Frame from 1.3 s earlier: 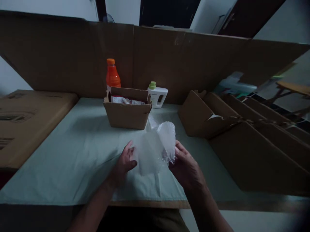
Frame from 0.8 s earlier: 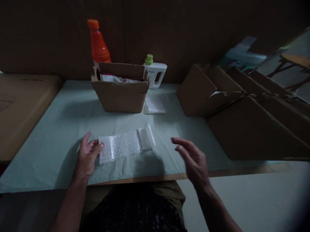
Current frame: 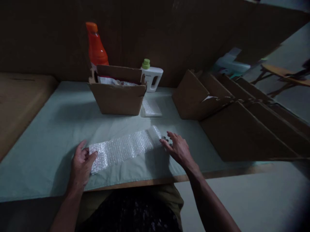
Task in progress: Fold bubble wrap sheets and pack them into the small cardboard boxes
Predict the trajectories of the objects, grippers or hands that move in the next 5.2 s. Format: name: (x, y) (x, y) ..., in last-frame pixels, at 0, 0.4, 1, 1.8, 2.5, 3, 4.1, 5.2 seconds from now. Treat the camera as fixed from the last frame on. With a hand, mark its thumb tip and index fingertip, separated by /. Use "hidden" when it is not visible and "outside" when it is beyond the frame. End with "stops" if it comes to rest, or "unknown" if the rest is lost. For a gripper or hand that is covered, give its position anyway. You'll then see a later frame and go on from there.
long bubble wrap strip: (126, 148) (129, 145) (129, 145) (131, 144) (137, 165) (133, 149) (131, 145) (133, 152)
small cardboard box with packets: (119, 92) (119, 92) (127, 92) stops
left hand: (99, 152)/(86, 140) (95, 143)/(87, 130) (116, 110)/(108, 99) (101, 150)/(98, 141) (125, 120)/(129, 111) (126, 172)/(129, 152) (125, 163)/(126, 152) (127, 158)/(123, 147)
right hand: (163, 139)/(166, 133) (162, 134)/(167, 123) (142, 105)/(142, 98) (170, 137)/(168, 129) (153, 200)/(147, 178) (153, 169)/(145, 157) (144, 166)/(138, 162) (141, 164)/(136, 157)

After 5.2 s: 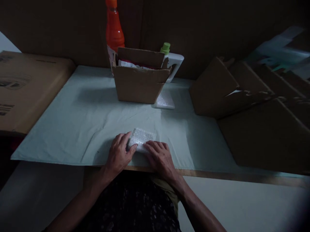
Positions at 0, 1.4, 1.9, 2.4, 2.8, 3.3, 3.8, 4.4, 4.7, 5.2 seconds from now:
long bubble wrap strip: (140, 139) (214, 101) (126, 120) (288, 130) stops
small cardboard box with packets: (140, 77) (138, 114) (137, 117) (137, 118) (116, 114) (243, 148) (243, 139) (240, 133) stops
small flat bubble wrap piece: (165, 100) (165, 100) (165, 100) (165, 100) (165, 100) (165, 100) (165, 100) (164, 99) (178, 71) (138, 73)
left hand: (134, 144)/(131, 133) (110, 127)/(121, 127) (112, 134)/(121, 133) (113, 135)/(101, 120) (110, 135)/(103, 124) (204, 142)/(205, 124) (208, 155)/(216, 137) (140, 129)/(144, 124) (127, 109)/(129, 106) (126, 110)/(130, 107)
right hand: (147, 152)/(143, 145) (206, 107)/(209, 102) (131, 114)/(131, 117) (176, 143)/(176, 129) (152, 138)/(154, 126) (239, 191)/(256, 181) (227, 179)/(235, 168) (170, 111)/(165, 104) (181, 73)/(176, 71) (143, 77)/(140, 72)

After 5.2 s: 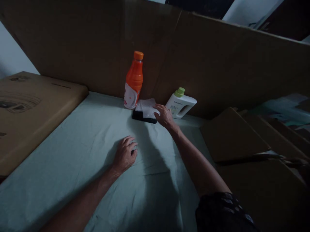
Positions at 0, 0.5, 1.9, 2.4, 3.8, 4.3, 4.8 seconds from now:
left hand: (134, 149)/(138, 145) (133, 148)/(137, 145) outside/(180, 216) outside outside outside (159, 205)/(161, 204)
right hand: (154, 113)/(151, 107) (154, 135)/(151, 128) outside outside unknown

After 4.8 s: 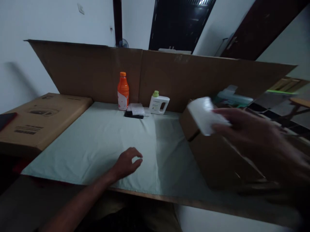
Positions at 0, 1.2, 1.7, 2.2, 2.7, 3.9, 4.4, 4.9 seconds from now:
long bubble wrap strip: (206, 116) (133, 104) stops
folded bubble wrap sheet: hidden (207, 118) (206, 118) (172, 112) (147, 107) stops
left hand: (139, 158)/(141, 157) (137, 138)/(136, 134) (137, 138)/(137, 135) (135, 138)/(138, 135) (135, 138)/(137, 135) (134, 140)/(133, 136) (136, 138)/(136, 135) (138, 131)/(139, 130)
right hand: (201, 121)/(197, 110) (218, 116)/(216, 117) (212, 116)/(216, 119) unknown

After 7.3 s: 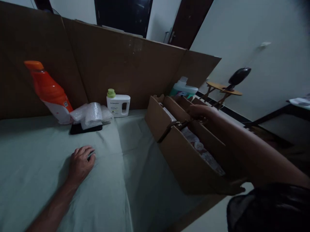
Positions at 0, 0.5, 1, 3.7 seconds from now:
folded bubble wrap sheet: hidden hidden (134, 86) (80, 114)

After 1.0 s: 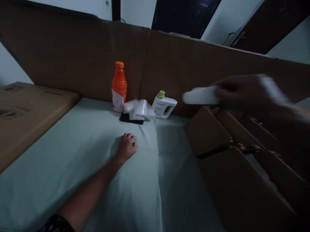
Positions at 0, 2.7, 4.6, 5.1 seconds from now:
folded bubble wrap sheet: (201, 96) (136, 109) (136, 109) hidden
loose bubble wrap sheet: hidden (167, 101) (144, 108) (144, 108)
right hand: (213, 88)/(209, 89) (170, 97)/(171, 99) unknown

